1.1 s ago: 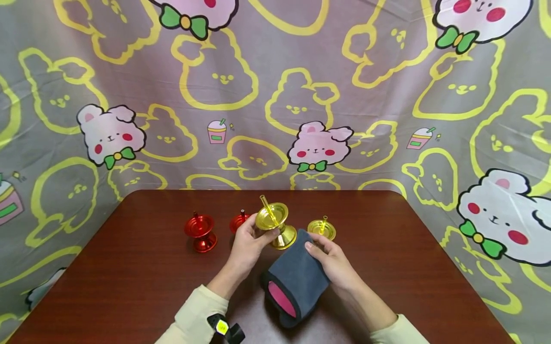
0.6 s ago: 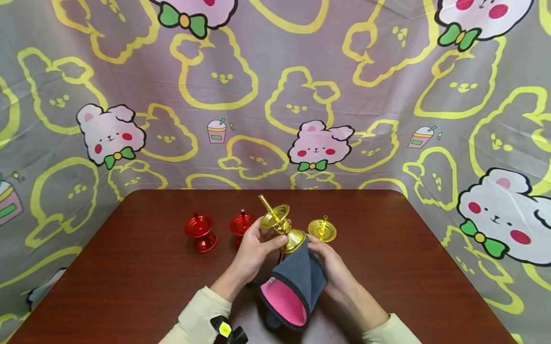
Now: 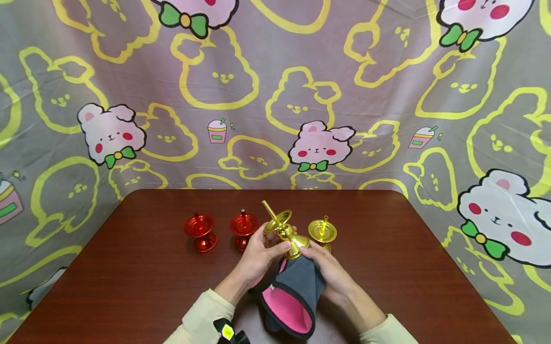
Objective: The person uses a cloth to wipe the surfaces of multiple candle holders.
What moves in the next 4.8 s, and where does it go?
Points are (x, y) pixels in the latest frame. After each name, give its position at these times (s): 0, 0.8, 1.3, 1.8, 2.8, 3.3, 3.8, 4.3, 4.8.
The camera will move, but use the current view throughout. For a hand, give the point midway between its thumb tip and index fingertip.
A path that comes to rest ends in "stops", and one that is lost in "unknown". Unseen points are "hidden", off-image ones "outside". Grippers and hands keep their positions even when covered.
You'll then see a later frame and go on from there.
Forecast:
gray and pink cloth: (294, 293) (297, 293) (298, 293) (295, 296) (294, 290) (303, 293) (316, 293) (322, 294) (326, 296)
right hand: (296, 247) (296, 251) (300, 251) (294, 252) (293, 255) (299, 263) (308, 271) (314, 272) (319, 272)

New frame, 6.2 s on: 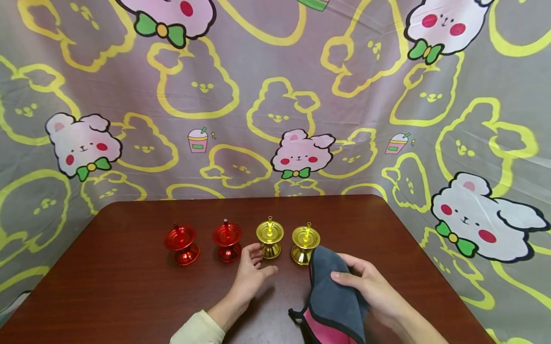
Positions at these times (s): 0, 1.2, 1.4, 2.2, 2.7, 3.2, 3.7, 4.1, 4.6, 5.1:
gold candle holder: (305, 244) (306, 242) (307, 242) (311, 250) (313, 256) (311, 257) (310, 257) (307, 257) (307, 255) (305, 253)
gray and pink cloth: (335, 297) (341, 273) (340, 273) (343, 266) (341, 266) (338, 271) (338, 278) (335, 279) (329, 280) (328, 287)
left hand: (268, 258) (309, 245) (308, 243) (316, 247) (320, 253) (319, 254) (316, 257) (316, 256) (311, 254) (308, 254)
right hand: (327, 268) (337, 241) (336, 241) (338, 237) (332, 236) (325, 240) (320, 250) (319, 251) (317, 250) (316, 256)

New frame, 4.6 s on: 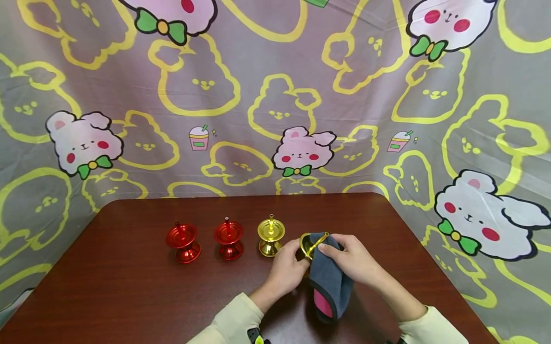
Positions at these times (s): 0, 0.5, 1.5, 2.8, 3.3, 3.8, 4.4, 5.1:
gold candle holder: (308, 252) (306, 250) (304, 248) (308, 257) (307, 255) (310, 267) (310, 260) (306, 254)
gray and pink cloth: (330, 278) (329, 285) (323, 289) (338, 292) (337, 291) (348, 296) (340, 299) (334, 297)
left hand: (312, 252) (309, 252) (308, 256) (314, 265) (313, 262) (315, 266) (312, 267) (307, 259)
right hand: (318, 248) (317, 254) (310, 258) (321, 264) (322, 261) (325, 265) (322, 269) (317, 267)

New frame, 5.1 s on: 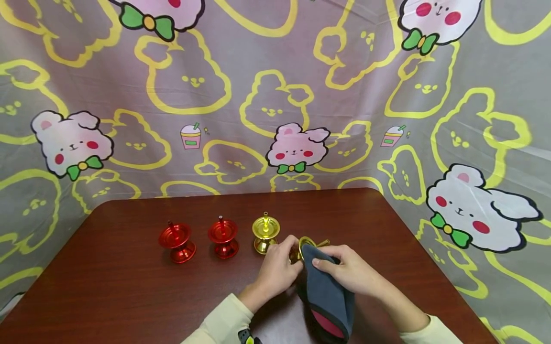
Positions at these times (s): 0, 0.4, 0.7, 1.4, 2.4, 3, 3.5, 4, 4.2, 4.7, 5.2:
gold candle holder: (300, 251) (302, 252) (303, 259) (301, 270) (300, 273) (295, 257) (305, 254) (307, 258) (308, 258) (311, 254) (310, 253)
gray and pink cloth: (328, 293) (340, 294) (343, 294) (343, 294) (334, 288) (335, 274) (329, 287) (324, 291) (324, 291) (326, 290) (328, 289)
left hand: (302, 256) (306, 255) (308, 259) (307, 265) (306, 270) (300, 249) (306, 248) (307, 255) stops
right hand: (311, 264) (318, 261) (321, 262) (320, 265) (315, 261) (327, 241) (322, 247) (315, 249) (316, 250) (322, 247) (322, 245)

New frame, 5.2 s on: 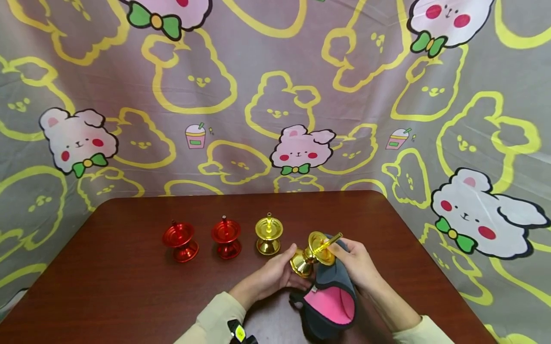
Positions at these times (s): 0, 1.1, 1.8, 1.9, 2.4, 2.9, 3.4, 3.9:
gold candle holder: (313, 255) (314, 247) (315, 243) (315, 243) (315, 244) (318, 239) (317, 235) (321, 236)
gray and pink cloth: (331, 291) (317, 286) (316, 280) (316, 280) (317, 286) (319, 280) (315, 274) (317, 276)
left hand: (306, 256) (308, 255) (311, 256) (311, 256) (310, 253) (308, 248) (306, 242) (311, 244)
right hand: (326, 247) (318, 246) (319, 242) (319, 242) (317, 245) (321, 241) (321, 241) (321, 236)

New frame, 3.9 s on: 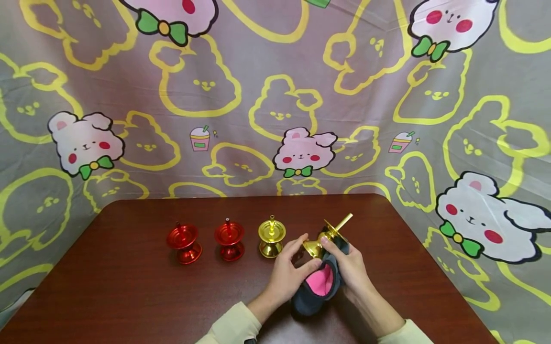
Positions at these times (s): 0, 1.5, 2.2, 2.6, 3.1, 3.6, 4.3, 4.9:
left hand: (313, 247) (308, 244) (310, 244) (310, 245) (302, 242) (309, 245) stops

